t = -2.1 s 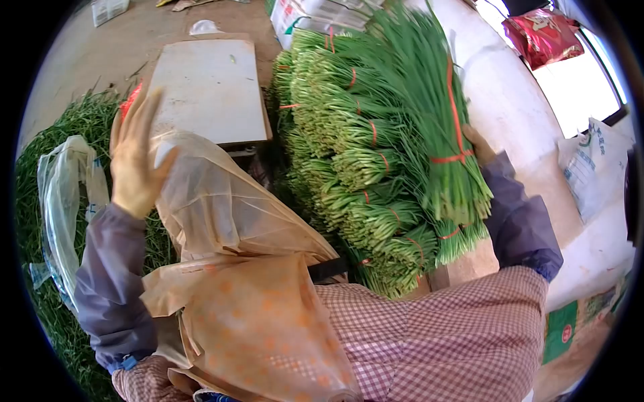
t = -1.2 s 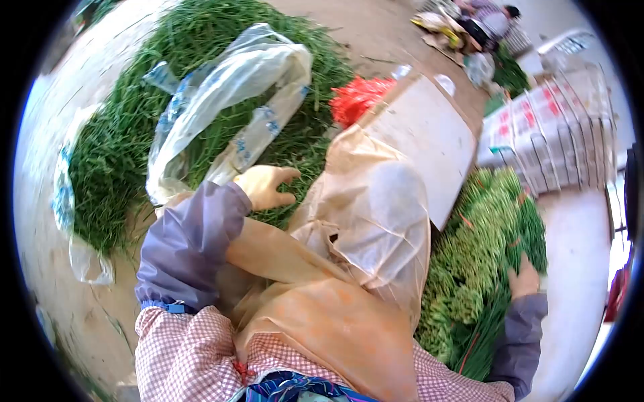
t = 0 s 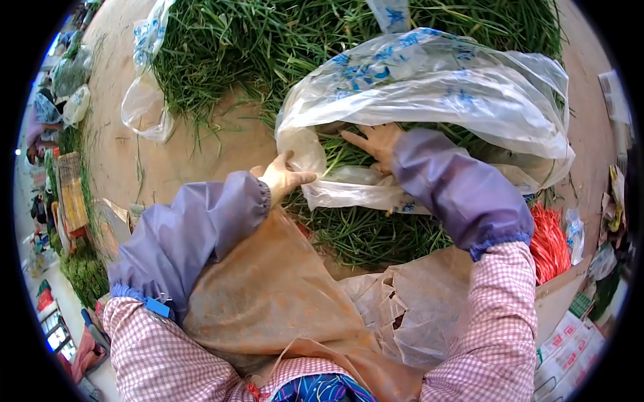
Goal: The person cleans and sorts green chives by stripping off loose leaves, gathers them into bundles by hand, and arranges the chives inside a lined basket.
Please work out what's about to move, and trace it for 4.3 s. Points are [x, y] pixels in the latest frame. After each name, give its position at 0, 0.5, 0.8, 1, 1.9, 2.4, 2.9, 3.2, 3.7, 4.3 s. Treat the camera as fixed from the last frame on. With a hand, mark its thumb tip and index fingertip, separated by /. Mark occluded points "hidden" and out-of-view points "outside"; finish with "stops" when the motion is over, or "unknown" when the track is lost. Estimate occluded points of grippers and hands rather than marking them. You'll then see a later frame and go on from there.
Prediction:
clear plastic bag with blue print: [423, 116] [401, 139] [390, 149] [382, 145] [376, 155] [361, 143] stops
untied bunch of green chives: [387, 151] [387, 151] [370, 159] [372, 161] [501, 130] [494, 146] [512, 136] [510, 134] [451, 120] [492, 151]
left hand: [313, 177]/[291, 156] [258, 201]/[281, 164] [256, 195]/[274, 157] [251, 178]/[262, 137] [278, 140]/[279, 110] [413, 184]/[397, 146] [472, 145]/[451, 99] [483, 156]/[458, 78] [429, 92]/[437, 86] [493, 132]/[466, 76]
right hand: [370, 161]/[343, 131] [367, 155]/[350, 141] [383, 166]/[356, 133] [386, 170]/[360, 135] [528, 119]/[501, 85] [529, 123]/[506, 90] [537, 135]/[506, 103] [514, 131]/[491, 101] [420, 146]/[429, 105] [489, 149]/[485, 106]

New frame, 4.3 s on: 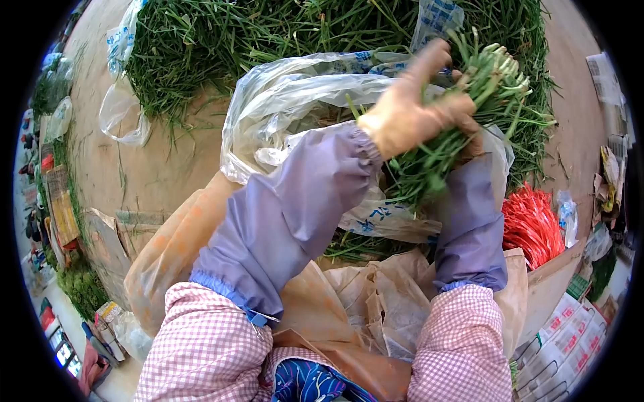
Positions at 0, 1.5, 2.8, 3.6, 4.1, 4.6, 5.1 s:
untied bunch of green chives: [463, 126] [463, 153] hidden [206, 385] [189, 329] [197, 279] [183, 280]
left hand: [461, 102]/[428, 47] [351, 145]/[347, 144] unknown
right hand: [461, 125]/[456, 80] [501, 127]/[487, 90] unknown

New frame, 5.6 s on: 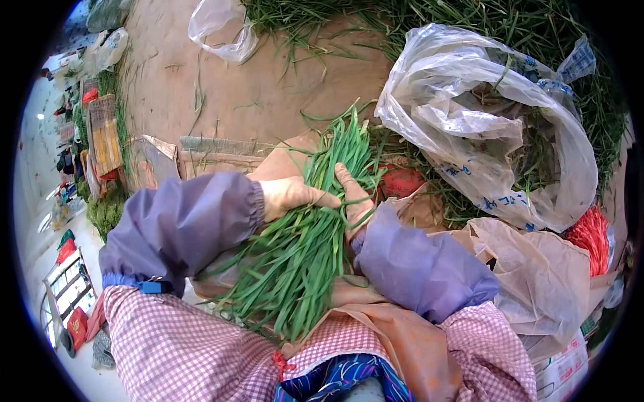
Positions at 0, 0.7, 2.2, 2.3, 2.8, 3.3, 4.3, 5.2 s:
clear plastic bag with blue print: [490, 126] [490, 126] [513, 124] [515, 124] [568, 74] hidden hidden hidden
untied bunch of green chives: [312, 226] [310, 217] [214, 151] [207, 154] [275, 144] [257, 101] [233, 121] [401, 166]
left hand: [341, 203]/[340, 207] [334, 206]/[322, 205] [209, 164]/[199, 197] [214, 164]/[214, 185] [285, 166]/[262, 185] [273, 141]/[252, 163] [236, 152]/[219, 184] [355, 280]/[346, 253]
right hand: [339, 165]/[321, 170] [317, 164]/[303, 169] [475, 160]/[470, 126] [498, 153]/[503, 113] [577, 43]/outside unknown

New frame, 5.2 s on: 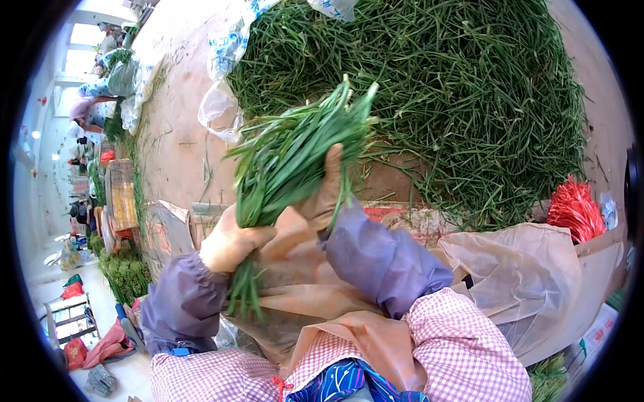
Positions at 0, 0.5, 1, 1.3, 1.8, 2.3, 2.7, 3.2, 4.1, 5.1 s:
untied bunch of green chives: [287, 171] [261, 243] [252, 276] [257, 287] [268, 280] [284, 264] [278, 272] [267, 299] [259, 318] [292, 281]
left hand: [274, 233]/[272, 222] [211, 304]/[213, 283] [213, 317]/[210, 287] [216, 320]/[209, 288] [211, 312]/[205, 284] [241, 313]/[223, 285] [237, 313]/[220, 289] [231, 315]/[224, 293] [226, 316]/[235, 300] [244, 318]/[247, 302]
right hand: [343, 147]/[298, 138] [350, 128]/[340, 140] [438, 117]/[441, 113] [274, 300]/[240, 236] [306, 209]/[294, 185] [497, 114]/[494, 112] [321, 233]/[319, 212] [280, 276]/[285, 209] [252, 300]/[232, 285] [393, 206]/[396, 177]

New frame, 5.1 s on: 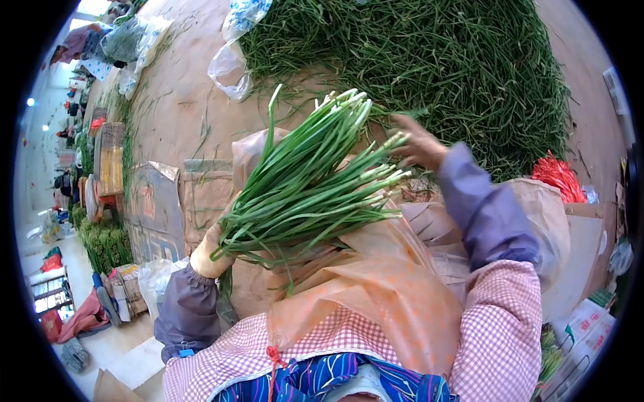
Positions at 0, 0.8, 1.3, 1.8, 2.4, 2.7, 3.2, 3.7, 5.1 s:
untied bunch of green chives: [297, 196] [289, 194] [288, 182] [277, 153] [278, 30] [312, 92] [315, 205] [326, 216] [368, 220]
left hand: [241, 236]/[246, 219] [231, 236]/[234, 231] [219, 234]/[225, 212] [217, 205]/[221, 185] [253, 48]/[263, 17] [239, 173]/[227, 95] [264, 281]/[260, 240] [300, 215]/[283, 173] [354, 226]/[374, 197]
right hand: [394, 133]/[395, 117] [391, 95]/[388, 104] [362, 128]/[355, 129] [339, 142]/[337, 139] [365, 145]/[355, 148] [359, 116]/[325, 120] [364, 113]/[304, 116] [377, 118]/[310, 124] [468, 140]/[452, 150]

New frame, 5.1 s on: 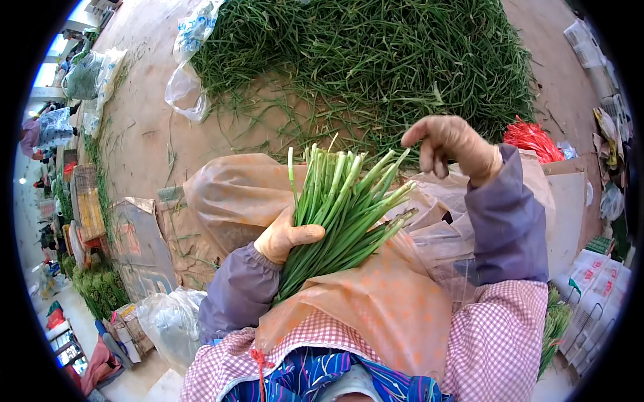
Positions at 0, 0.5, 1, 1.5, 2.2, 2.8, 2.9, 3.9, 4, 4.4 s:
untied bunch of green chives: [337, 223] [330, 225] [333, 228] [327, 222] [327, 219] [330, 220] [325, 218] stops
single chive stalk: [387, 176] [455, 77] hidden hidden hidden hidden hidden hidden hidden hidden
single chive stalk: hidden hidden hidden hidden hidden hidden hidden [390, 95] [418, 111] hidden
left hand: [322, 233]/[341, 198] [312, 231]/[333, 199] [314, 232]/[336, 200] [314, 239]/[334, 191] [327, 250]/[345, 194] [329, 241]/[345, 192] [318, 243]/[340, 194] [307, 240]/[335, 196] [303, 237]/[331, 195] [295, 235]/[323, 194]
right hand: [425, 124]/[412, 137] [521, 86]/[519, 85] [407, 89]/[374, 81] [387, 184]/[384, 186] [334, 121]/[340, 135] [341, 125]/[351, 138] [437, 62]/[433, 81] [471, 58]/[460, 59] [509, 85]/[499, 79] [438, 173]/[417, 150]

